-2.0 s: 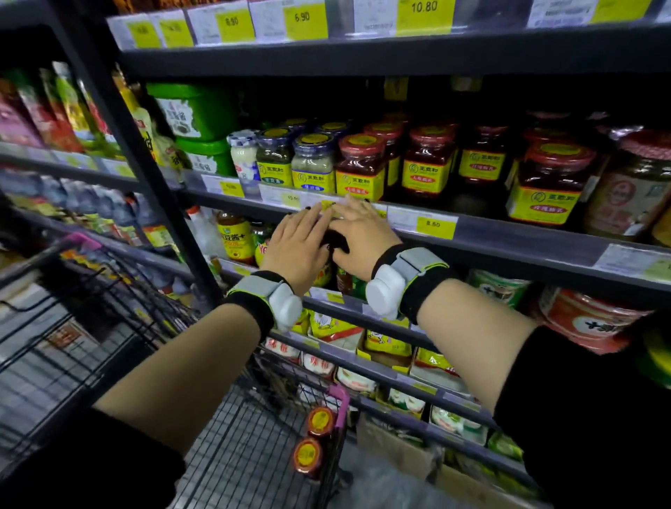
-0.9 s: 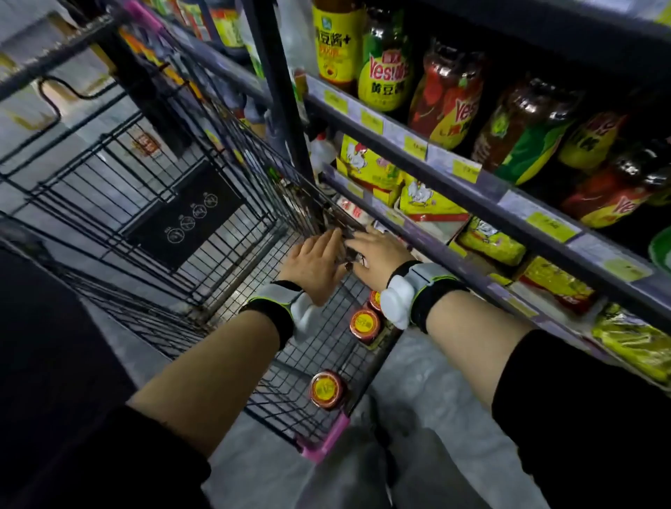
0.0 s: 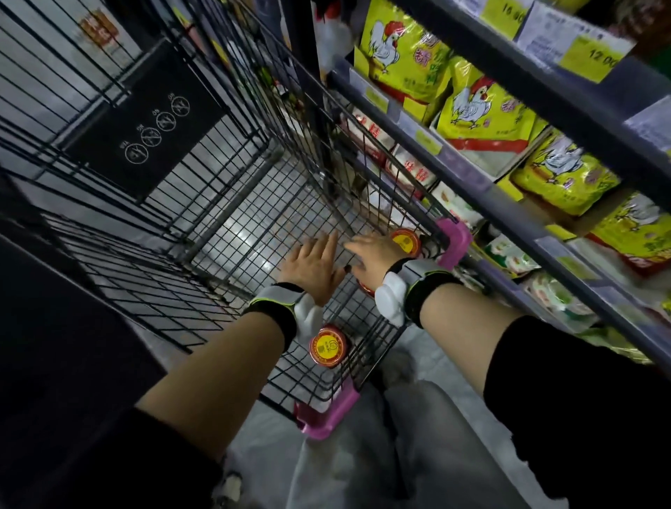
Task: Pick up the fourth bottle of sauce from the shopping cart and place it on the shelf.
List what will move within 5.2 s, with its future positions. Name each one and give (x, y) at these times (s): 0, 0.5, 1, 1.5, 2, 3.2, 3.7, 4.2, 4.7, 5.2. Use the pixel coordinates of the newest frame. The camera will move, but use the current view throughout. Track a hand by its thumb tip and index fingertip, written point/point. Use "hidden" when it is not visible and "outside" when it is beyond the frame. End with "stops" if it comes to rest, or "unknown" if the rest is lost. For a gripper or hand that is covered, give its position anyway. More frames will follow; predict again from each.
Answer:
red-lidded sauce jar with yellow label: (366, 288) (366, 288) (366, 288) (366, 288) (367, 281) (359, 277) (375, 249) (395, 215) (421, 208) (512, 162)
left hand: (346, 264)/(334, 225) (354, 278)/(343, 241) (351, 287)/(345, 250) (353, 293)/(349, 259) (355, 296)/(349, 259) (367, 304)/(353, 258) (378, 286)/(368, 233) (392, 261)/(386, 195) (410, 246)/(406, 169) (487, 214)/(501, 106)
right hand: (352, 262)/(344, 240) (366, 295)/(353, 263) (370, 292)/(357, 262) (382, 303)/(364, 264) (376, 290)/(365, 262) (362, 301)/(360, 254) (373, 282)/(375, 227) (381, 250)/(402, 179) (419, 268)/(439, 176) (499, 220)/(541, 99)

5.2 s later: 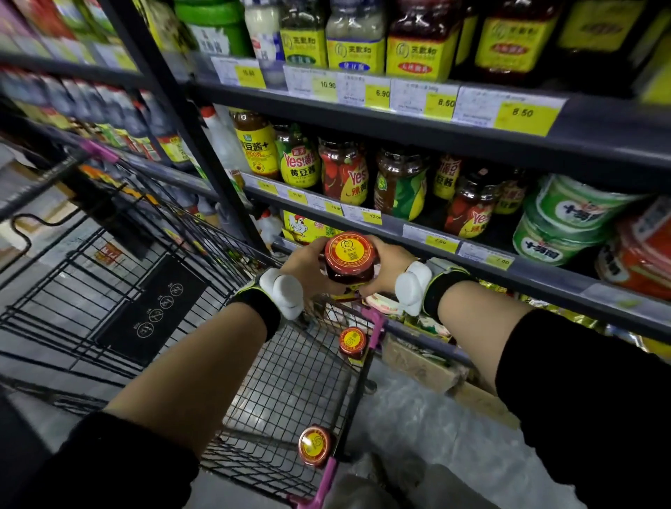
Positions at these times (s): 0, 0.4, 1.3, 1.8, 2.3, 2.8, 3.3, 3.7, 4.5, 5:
red-lidded sauce jar with yellow label: (350, 264) (362, 218) (409, 91) (485, 22) outside (523, 4) (510, 23) (507, 29) stops
left hand: (346, 291)/(337, 243) (355, 248)/(348, 196) (392, 138)/(392, 54) (453, 84)/outside (506, 38)/outside (498, 26)/outside (482, 43)/outside (482, 51)/outside (484, 48)/outside (478, 41)/outside
right hand: (356, 292)/(355, 235) (369, 252)/(368, 194) (413, 140)/(431, 40) (478, 85)/outside (518, 53)/outside (508, 52)/outside (495, 64)/outside (494, 69)/outside (500, 59)/(554, 29) (499, 50)/(548, 54)

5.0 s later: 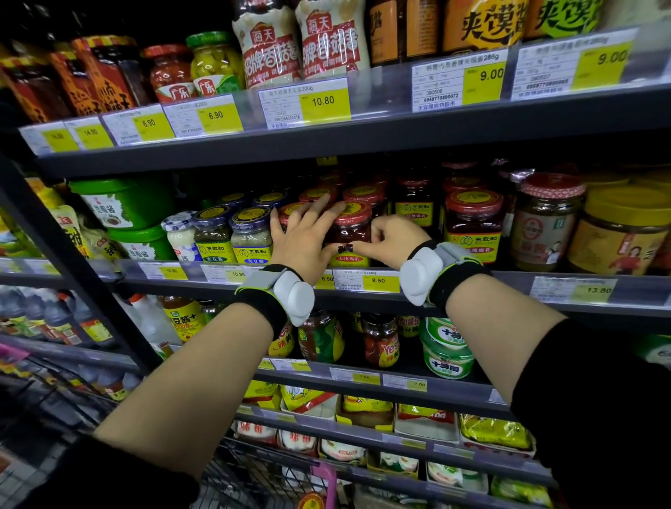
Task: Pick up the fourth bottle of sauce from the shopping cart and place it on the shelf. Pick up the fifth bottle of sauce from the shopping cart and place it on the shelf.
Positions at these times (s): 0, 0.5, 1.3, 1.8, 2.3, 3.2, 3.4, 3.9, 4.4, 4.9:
left hand: (336, 241)/(342, 198) (332, 245)/(348, 199) (335, 303)/(325, 260) (314, 340)/(300, 299) (296, 401)/(279, 359) outside/(246, 481) outside/(239, 508) outside outside outside
right hand: (350, 245)/(378, 247) (360, 249)/(375, 246) (347, 303)/(352, 246) (321, 347)/(308, 303) (301, 402)/(284, 364) outside/(254, 478) outside/(247, 506) outside outside outside

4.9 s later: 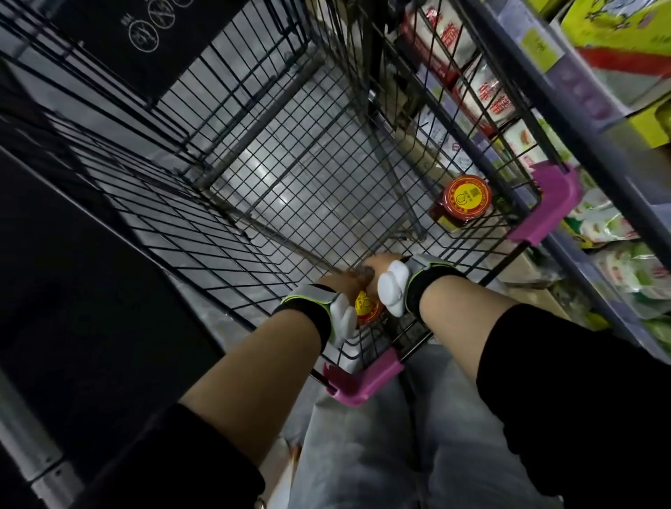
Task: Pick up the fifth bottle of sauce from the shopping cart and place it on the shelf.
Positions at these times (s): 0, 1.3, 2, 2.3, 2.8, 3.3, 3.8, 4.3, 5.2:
red-lidded sauce jar with yellow label: (365, 306) (358, 238) (359, 231) (367, 231) (368, 226) (373, 226) (380, 219) (487, 203) hidden
left hand: (356, 304)/(363, 274) (357, 264)/(352, 214) (360, 256)/(354, 218) (355, 260)/(347, 200) (372, 237)/(349, 198) (379, 238)/(372, 204) (400, 231)/(368, 188) (508, 234)/(473, 158) unknown
right hand: (377, 278)/(373, 265) (380, 248)/(372, 221) (361, 256)/(358, 227) (365, 248)/(355, 228) (362, 212)/(368, 213) (350, 187)/(347, 215) (355, 193)/(366, 192) (459, 183)/(456, 171) unknown

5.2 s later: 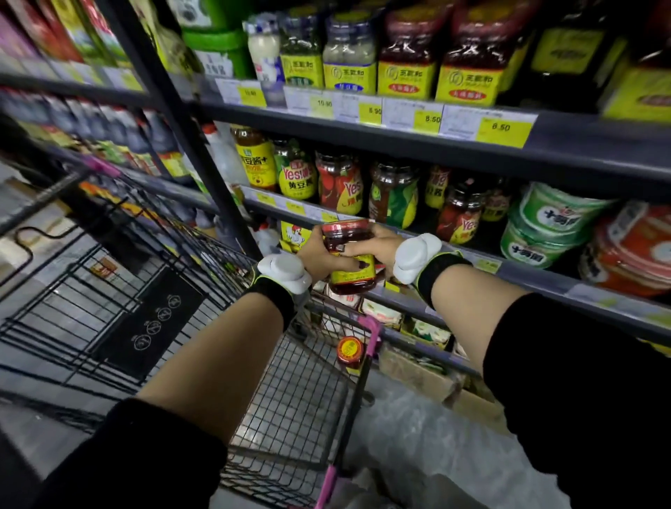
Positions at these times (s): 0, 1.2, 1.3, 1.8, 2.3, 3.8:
red-lidded sauce jar with yellow label: (350, 256) (434, 90) (463, 73) (569, 31) (574, 38) (557, 59)
left hand: (365, 266)/(341, 234) (454, 120)/(434, 48) (481, 112)/(461, 32) (607, 71)/outside (595, 64)/outside (553, 70)/outside
right hand: (343, 251)/(340, 236) (416, 83)/(447, 37) (443, 70)/(479, 20) (550, 35)/outside (563, 25)/outside (555, 69)/outside

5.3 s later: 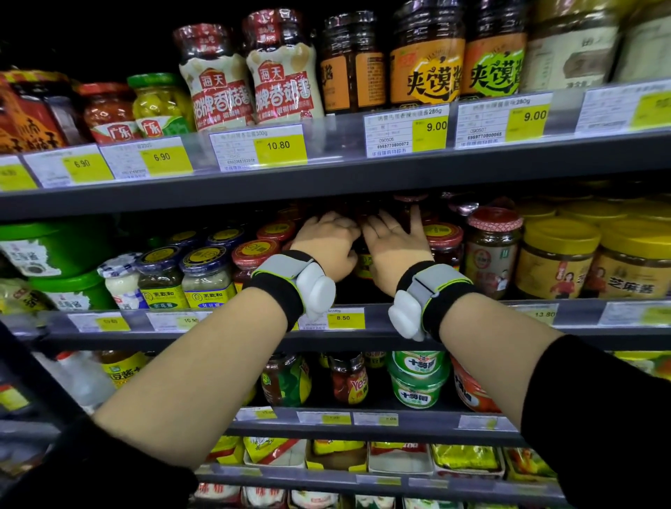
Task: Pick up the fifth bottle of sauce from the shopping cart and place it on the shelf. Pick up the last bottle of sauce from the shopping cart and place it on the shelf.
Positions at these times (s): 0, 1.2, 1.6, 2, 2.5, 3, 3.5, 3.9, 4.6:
left hand: (353, 249)/(361, 225) (284, 359)/(265, 314) (237, 423)/(216, 379) (204, 496)/(184, 452) outside outside outside outside outside
right hand: (368, 255)/(364, 216) (287, 370)/(278, 328) (237, 430)/(221, 389) (208, 497)/(188, 460) outside outside outside outside outside

